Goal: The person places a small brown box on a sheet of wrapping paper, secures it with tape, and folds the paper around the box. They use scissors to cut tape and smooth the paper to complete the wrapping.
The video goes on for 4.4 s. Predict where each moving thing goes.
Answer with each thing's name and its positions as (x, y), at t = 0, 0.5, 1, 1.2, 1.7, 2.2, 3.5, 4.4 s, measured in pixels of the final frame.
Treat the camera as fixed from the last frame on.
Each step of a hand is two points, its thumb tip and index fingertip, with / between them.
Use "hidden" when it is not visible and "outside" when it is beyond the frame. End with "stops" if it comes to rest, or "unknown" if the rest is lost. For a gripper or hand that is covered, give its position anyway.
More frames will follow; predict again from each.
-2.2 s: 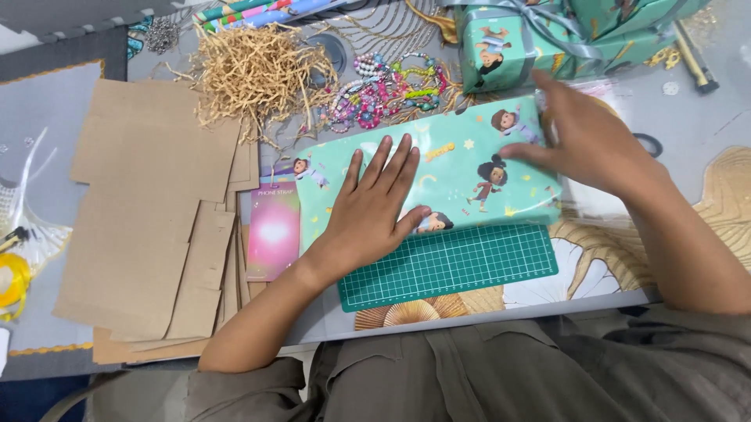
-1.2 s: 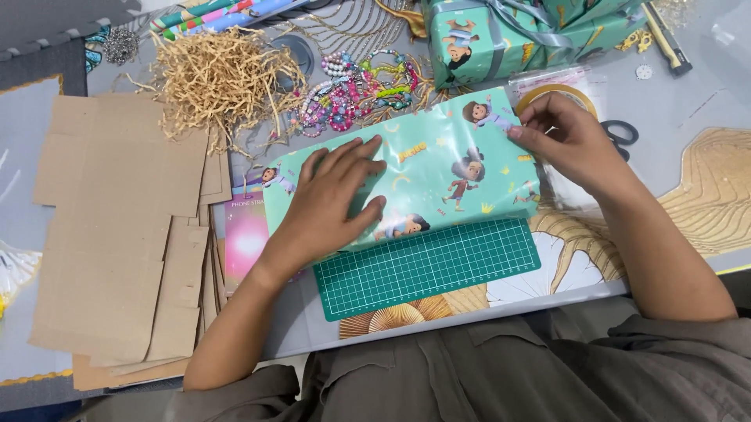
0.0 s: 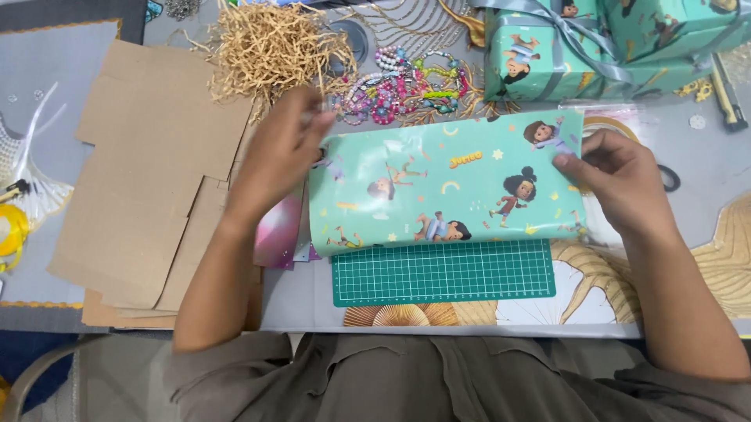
left hand: (339, 122)/(336, 118) (324, 178)/(302, 144) (316, 167)/(314, 163) (314, 166)/(302, 159) (313, 175)/(317, 159) (310, 196)/(306, 187) (427, 194)/(411, 152) (417, 175)/(414, 143)
right hand: (557, 158)/(574, 165) (562, 164)/(584, 168) (565, 153)/(576, 159) (568, 152)/(600, 128) (561, 167)/(559, 138) (569, 175)/(574, 155) (551, 149)/(543, 138) (453, 162)/(464, 160)

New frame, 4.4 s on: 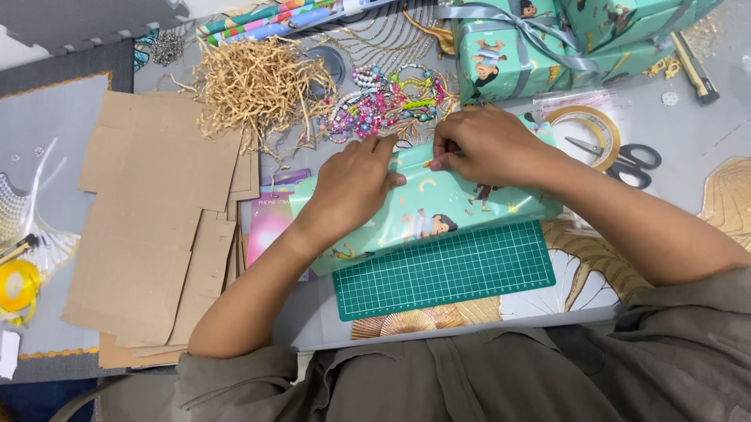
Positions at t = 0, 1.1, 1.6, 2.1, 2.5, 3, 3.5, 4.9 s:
left hand: (401, 182)/(396, 152) (418, 211)/(401, 157) (415, 210)/(400, 159) (410, 210)/(401, 158) (371, 217)/(359, 169) (347, 188)/(354, 169) (316, 194)/(327, 160) (431, 209)/(409, 156)
right hand: (435, 165)/(445, 162) (442, 172)/(438, 128) (425, 239)/(440, 156) (408, 259)/(431, 162) (402, 261)/(405, 169) (405, 259)/(405, 165) (403, 255)/(406, 161) (428, 245)/(455, 140)

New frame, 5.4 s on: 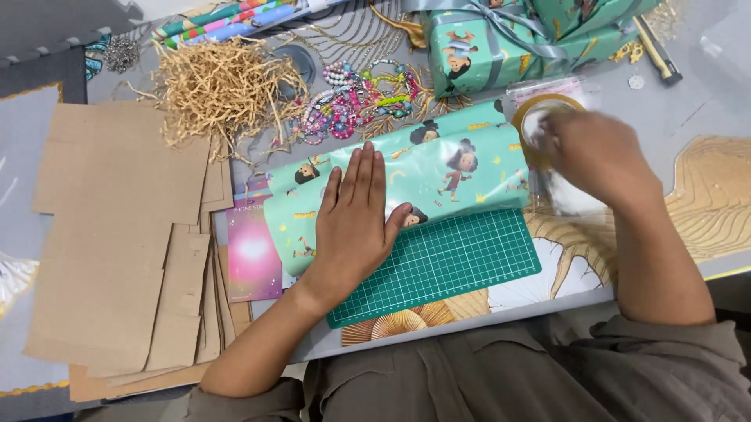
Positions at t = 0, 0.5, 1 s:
roll of clear yellowish tape: (552, 130) (593, 87) (409, 158)
left hand: (408, 205)/(379, 154) (419, 219)/(388, 163) (368, 183)/(369, 144)
right hand: (542, 128)/(534, 116) (610, 102)/(604, 101) (452, 187)/(441, 169)

